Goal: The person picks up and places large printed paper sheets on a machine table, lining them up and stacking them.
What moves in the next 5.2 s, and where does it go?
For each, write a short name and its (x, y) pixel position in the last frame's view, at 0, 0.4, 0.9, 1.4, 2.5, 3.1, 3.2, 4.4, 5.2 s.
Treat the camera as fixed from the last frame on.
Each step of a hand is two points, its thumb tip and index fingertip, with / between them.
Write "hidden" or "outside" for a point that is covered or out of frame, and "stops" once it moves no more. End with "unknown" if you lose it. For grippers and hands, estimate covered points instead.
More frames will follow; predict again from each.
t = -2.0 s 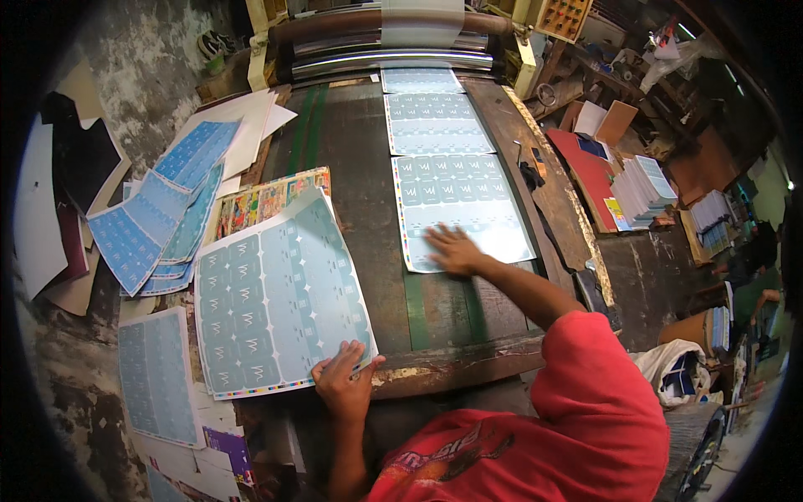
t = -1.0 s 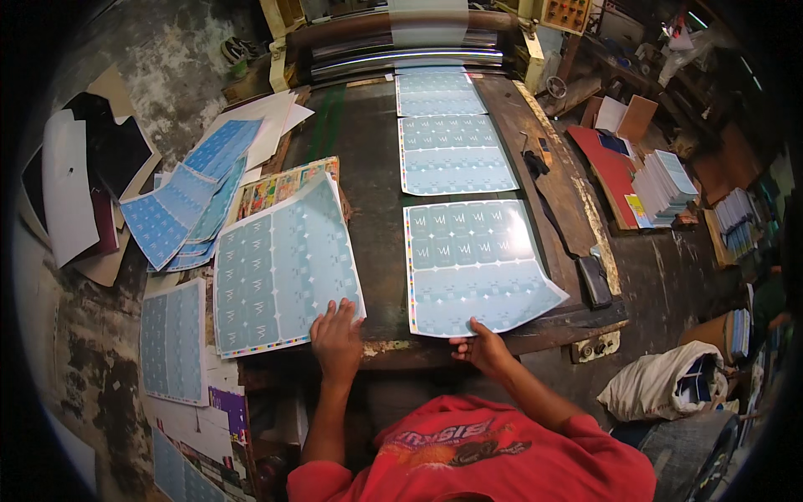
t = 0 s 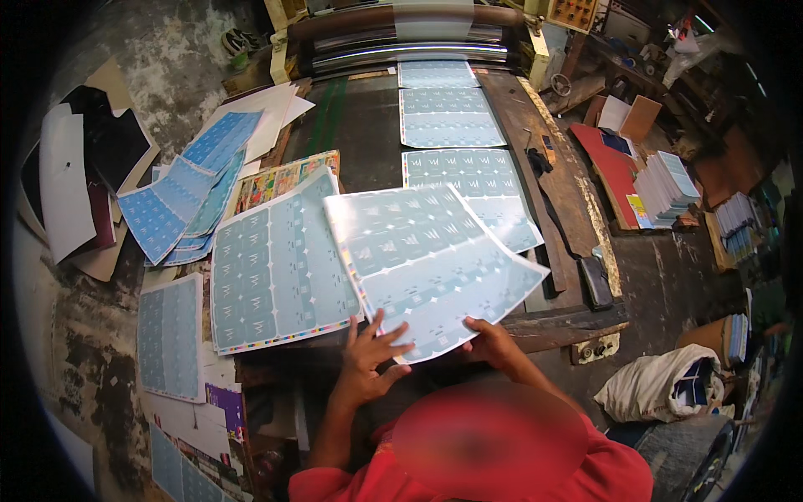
blue printed sheet: (427, 270) (478, 304) (477, 277) (476, 241) (473, 169) stops
blue printed sheet: (279, 270) (279, 270) (279, 270) (279, 270) (480, 308) (470, 271) (469, 269) (446, 133) (446, 133)
blue printed sheet: hidden hidden hidden hidden (308, 258) (308, 258) (308, 258) (364, 244) (479, 269)
left hand: (413, 369)/(409, 346) (360, 323)/(349, 303) (356, 323)/(348, 307) (345, 317)/(344, 304) (353, 326)/(343, 307) (339, 309)/(335, 300) (336, 310)/(333, 300) (389, 351)/(387, 340) (326, 427)/(296, 407)
right hand: (469, 318)/(459, 317) (485, 368)/(474, 371) (495, 331)/(472, 343) (494, 296)/(479, 300) (483, 369)/(472, 371) (477, 333)/(463, 333) (475, 333)/(464, 330) (451, 290)/(434, 296) (489, 328)/(470, 337)

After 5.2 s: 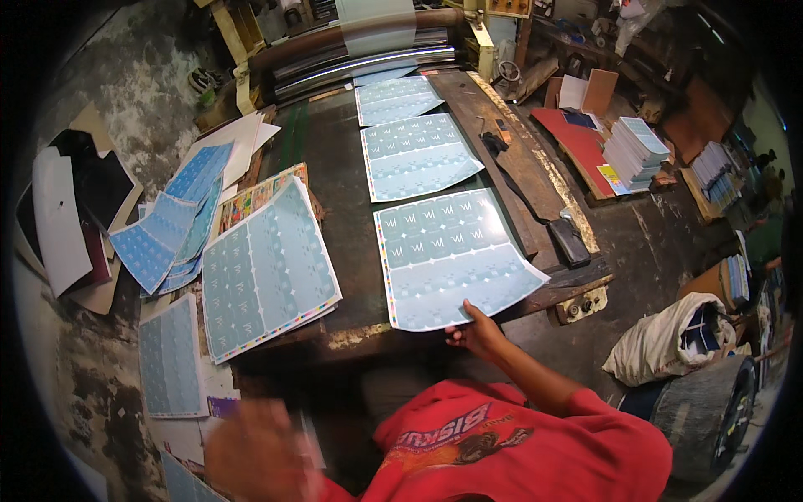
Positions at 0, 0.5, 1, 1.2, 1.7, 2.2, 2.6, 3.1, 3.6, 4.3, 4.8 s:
blue printed sheet: (454, 257) (434, 233) stops
blue printed sheet: (267, 272) (267, 272) (269, 227) (339, 189) (418, 211) (443, 254) (439, 238) (374, 80) stops
blue printed sheet: hidden hidden hidden hidden (263, 274) (263, 274) (263, 274) (263, 274) (257, 266) (448, 274) (444, 237)
left hand: (299, 387)/(269, 370) (327, 318)/(317, 300) (288, 319)/(293, 313) (359, 324)/(360, 315) (399, 351)/(402, 343) (396, 338)/(401, 331) (390, 314)/(400, 277) (315, 319)/(296, 286) (270, 300)/(273, 303) (385, 349)/(389, 341) (388, 302)/(390, 296)
right hand: (466, 301)/(449, 314) (469, 283)/(453, 286) (496, 128)/(494, 131) (477, 140)/(485, 143) (536, 109)/(535, 114) (644, 185)/(641, 192) (630, 309)/(631, 306) (629, 315)/(632, 311) (634, 316)/(637, 312) (635, 315)/(639, 312) (641, 313)/(645, 310)

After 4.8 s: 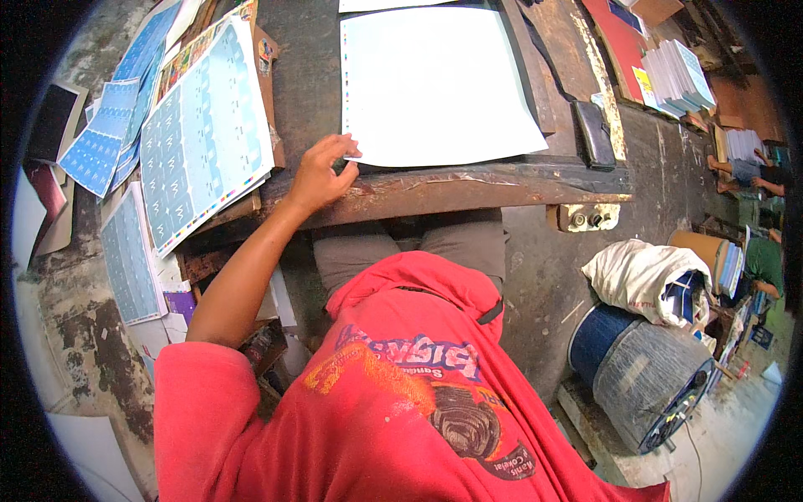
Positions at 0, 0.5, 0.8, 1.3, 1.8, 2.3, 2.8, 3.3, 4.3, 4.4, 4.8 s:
blue printed sheet: (437, 85) (432, 54) hidden hidden hidden hidden hidden hidden hidden hidden hidden
blue printed sheet: (205, 136) (205, 136) (205, 136) (184, 127) (264, 41) (392, 42) outside stops
blue printed sheet: hidden hidden hidden hidden (147, 152) (147, 152) (173, 123) (416, 121) (413, 65) stops
left hand: (351, 161)/(355, 153) (353, 121)/(362, 94) (329, 136)/(297, 81) (257, 170)/(262, 156) (323, 202)/(324, 180) (285, 184)/(263, 155) (260, 179)/(276, 172) (472, 470)/(525, 430) (275, 176)/(259, 148) (266, 172)/(257, 148) (270, 172)/(261, 157)
right hand: (672, 315)/(676, 307) (684, 323)/(687, 315) (770, 281)/(762, 279) (564, 44)/(571, 41) (404, 130)/(390, 137) (438, 124)/(421, 138) (441, 95)/(422, 105) (445, 191)/(436, 197) (431, 170)/(429, 157) (386, 211)/(382, 172) (275, 230)/(244, 164)

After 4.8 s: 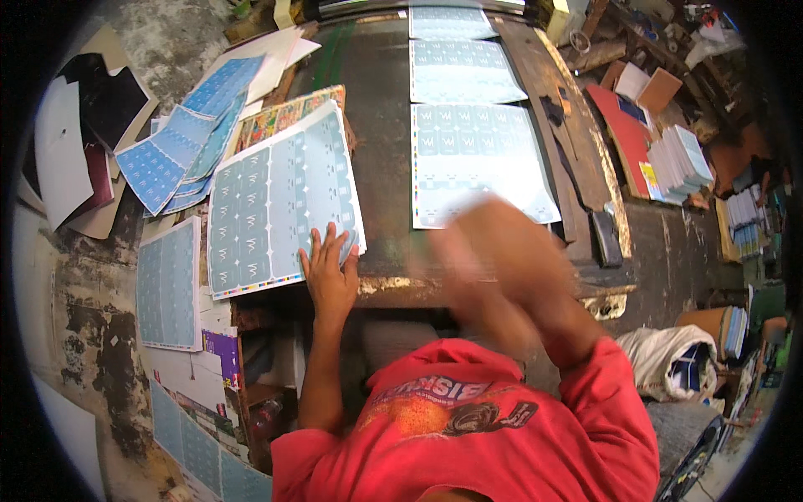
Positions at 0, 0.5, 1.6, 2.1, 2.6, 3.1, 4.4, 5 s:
blue printed sheet: (479, 163) (474, 136) (416, 7) stops
blue printed sheet: (282, 207) (269, 202) (479, 195) (442, 6) stops
blue printed sheet: hidden hidden (248, 208) (442, 218) (490, 274) (483, 238) outside outside
stack of blue printed sheets: (282, 207) (282, 207) (282, 207) (282, 207) (292, 203) (291, 205) (218, 158) (249, 165)
left hand: (351, 251)/(343, 236) (339, 245)/(337, 231) (332, 247)/(334, 238) (409, 319)/(405, 293) (214, 224)/(212, 230) (219, 199)/(225, 203) (161, 223)/(154, 210) (196, 202)/(200, 204)
right hand: (430, 292)/(412, 244) (479, 151)/(493, 143) (501, 251)/(471, 262) (499, 267)/(485, 266) (494, 340)/(481, 344) (517, 307)/(494, 312) (325, 126)/(329, 112) (315, 146)/(325, 150)

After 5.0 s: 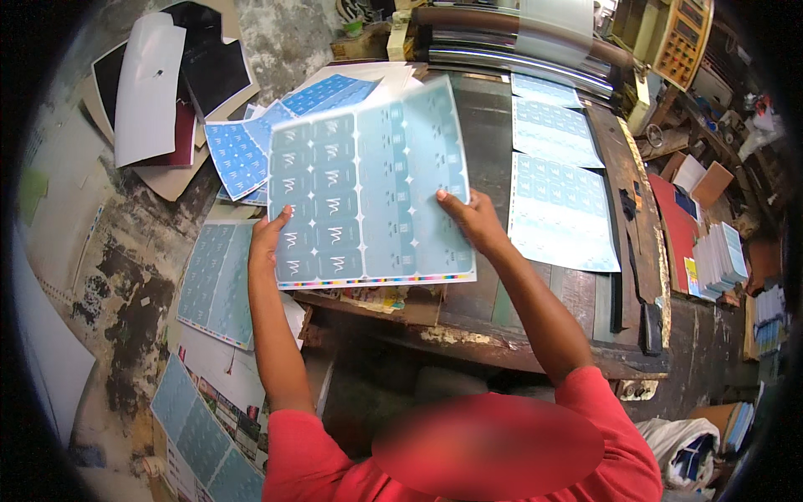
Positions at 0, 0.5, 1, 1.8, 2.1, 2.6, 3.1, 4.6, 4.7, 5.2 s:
blue printed sheet: hidden hidden (402, 231) (576, 235) (576, 214) (588, 104) stops
blue printed sheet: hidden hidden hidden (393, 229) (393, 230) (511, 236) (571, 293) (567, 108) stops
blue printed sheet: hidden hidden hidden hidden hidden (461, 232) (461, 232) (620, 317) (623, 315) (612, 286)
stack of blue printed sheets: (370, 195) (392, 224) (390, 232) stops
left hand: (292, 208)/(291, 211) (434, 279)/(402, 212) (430, 297)/(429, 292) (437, 289)/(436, 276) (416, 276)/(417, 269) (486, 322)/(488, 318) (442, 295)/(440, 277) (444, 303)/(435, 274) (441, 299)/(434, 274) (400, 272)/(411, 267)
right hand: (441, 198)/(442, 202) (439, 222)/(444, 235) (524, 258)/(509, 271) (547, 277)/(534, 281) (555, 252)/(537, 255) (539, 280)/(522, 287) (546, 343)/(531, 347) (543, 387)/(522, 391) (546, 385)/(523, 389) (553, 353)/(542, 346)

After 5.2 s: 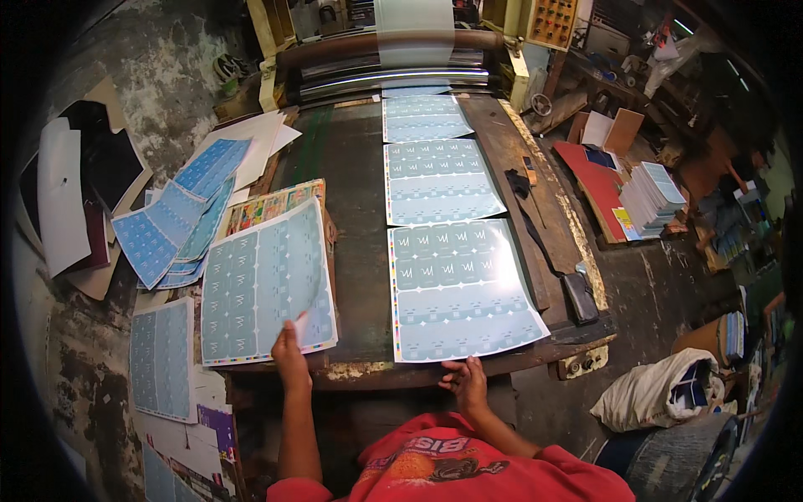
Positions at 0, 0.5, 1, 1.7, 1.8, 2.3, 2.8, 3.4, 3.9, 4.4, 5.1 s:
blue printed sheet: (462, 291) (385, 172) stops
blue printed sheet: (263, 286) (397, 299) (452, 339) (462, 326) (461, 319) (450, 282) (430, 231) stops
blue printed sheet: hidden (260, 290) (260, 290) (260, 290) (260, 290) (252, 296) (415, 318) (453, 334) (460, 329) (461, 294) (451, 254)
blue printed sheet: hidden hidden hidden hidden hidden hidden (261, 294) (268, 288) (265, 290) (276, 288) (264, 290)
left hand: (283, 325)/(296, 317) (387, 386)/(390, 386) (361, 361)/(328, 320) (325, 332)/(315, 314) (328, 335)/(320, 318) (295, 329)/(308, 322) (401, 400)/(402, 387) (326, 331)/(301, 314) (312, 326)/(300, 321) (320, 352)/(312, 334) (279, 330)/(291, 327)
right hand: (472, 358)/(462, 353) (461, 357)/(446, 351) (471, 398)/(462, 399) (479, 384)/(464, 389) (481, 374)/(464, 380) (480, 349)/(470, 343) (466, 360)/(455, 355) (481, 397)/(474, 400) (478, 388)/(463, 396) (467, 343)/(448, 348) (468, 346)/(453, 342)

